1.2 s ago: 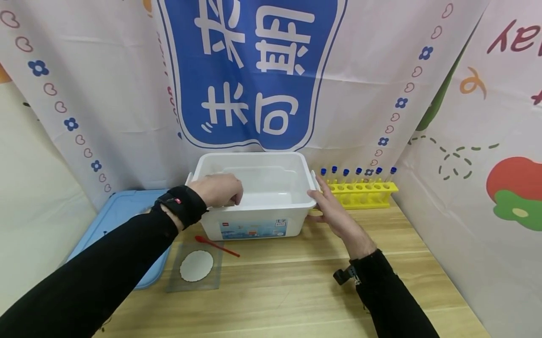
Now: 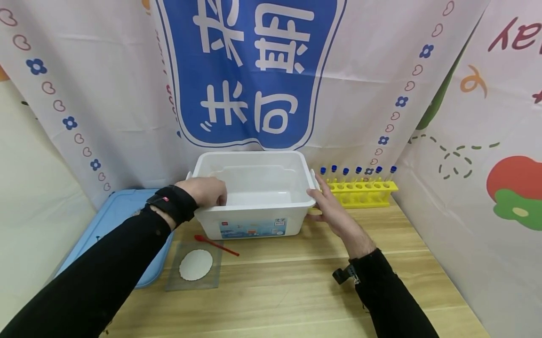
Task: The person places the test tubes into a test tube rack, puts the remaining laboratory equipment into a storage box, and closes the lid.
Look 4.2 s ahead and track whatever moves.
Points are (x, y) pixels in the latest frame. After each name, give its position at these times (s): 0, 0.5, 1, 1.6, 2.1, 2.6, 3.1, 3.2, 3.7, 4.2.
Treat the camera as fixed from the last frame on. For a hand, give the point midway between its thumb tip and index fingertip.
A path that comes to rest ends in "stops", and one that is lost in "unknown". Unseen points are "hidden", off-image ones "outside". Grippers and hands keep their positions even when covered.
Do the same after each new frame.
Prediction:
left hand: (210, 207) (221, 205) (230, 201) (224, 207) (220, 218) (227, 233) (232, 253) (231, 255) (223, 259) (222, 259)

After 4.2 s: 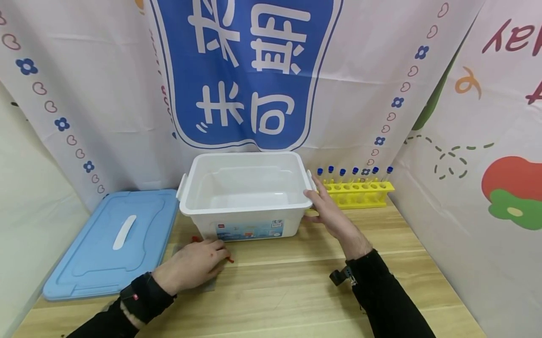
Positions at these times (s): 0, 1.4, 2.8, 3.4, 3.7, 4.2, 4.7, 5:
red plastic spoon: (213, 249) (234, 260) (255, 212) (259, 182) (261, 171) (257, 168) (233, 181) (233, 183)
left hand: (218, 262) (223, 260) (243, 213) (251, 182) (254, 172) (251, 169) (243, 174) (237, 177)

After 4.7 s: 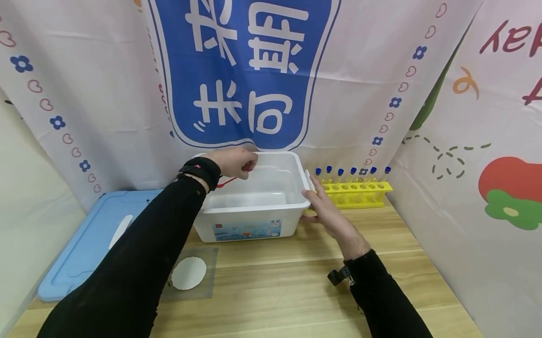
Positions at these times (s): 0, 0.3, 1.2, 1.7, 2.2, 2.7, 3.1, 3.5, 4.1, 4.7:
red plastic spoon: (230, 180) (230, 183) (236, 197) stops
left hand: (241, 174) (235, 176) (232, 181) (231, 176) (225, 173) (214, 179) (206, 188) (206, 199) (216, 222) (222, 249)

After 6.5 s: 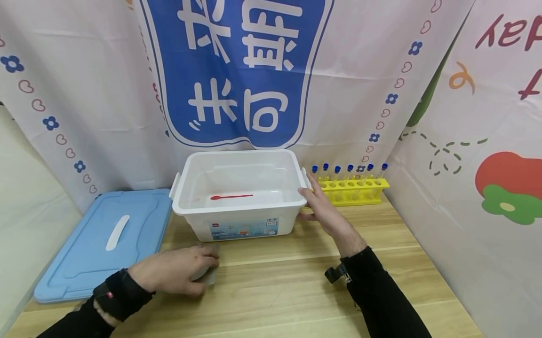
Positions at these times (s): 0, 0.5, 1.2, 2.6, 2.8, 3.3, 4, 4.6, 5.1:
square wire gauze with white center: (196, 274) (209, 269) (209, 259) hidden (214, 199) (226, 178) (239, 167) (244, 171) (244, 179)
left hand: (206, 277) (219, 277) (215, 261) (207, 205) (209, 191) (224, 165) (240, 158) (252, 165) (254, 173)

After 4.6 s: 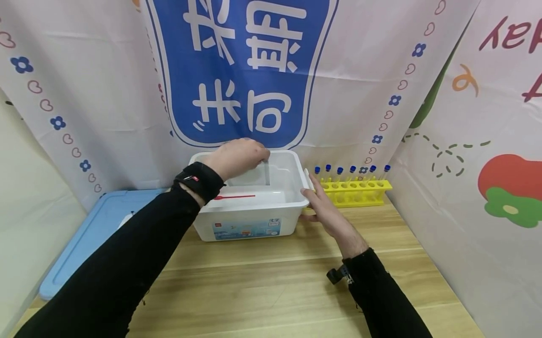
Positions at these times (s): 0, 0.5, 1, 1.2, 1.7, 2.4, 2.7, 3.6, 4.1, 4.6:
square wire gauze with white center: (247, 171) (247, 179) (245, 183) (246, 185) (246, 190) (244, 197) stops
left hand: (255, 165) (257, 173) (253, 174) (250, 175) (249, 181) (248, 199) (248, 197) (230, 178) (206, 171) (179, 172)

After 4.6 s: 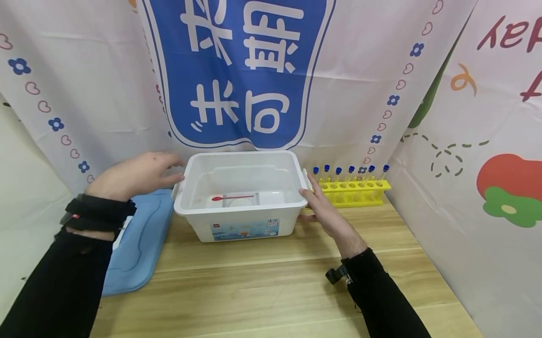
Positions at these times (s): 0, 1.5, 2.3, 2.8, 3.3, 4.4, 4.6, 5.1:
blue box lid with white handle: (119, 239) (119, 239) (116, 239) (115, 238) (114, 237) (114, 207) (116, 200) (120, 184)
left hand: (177, 173) (128, 204) (116, 226) unknown

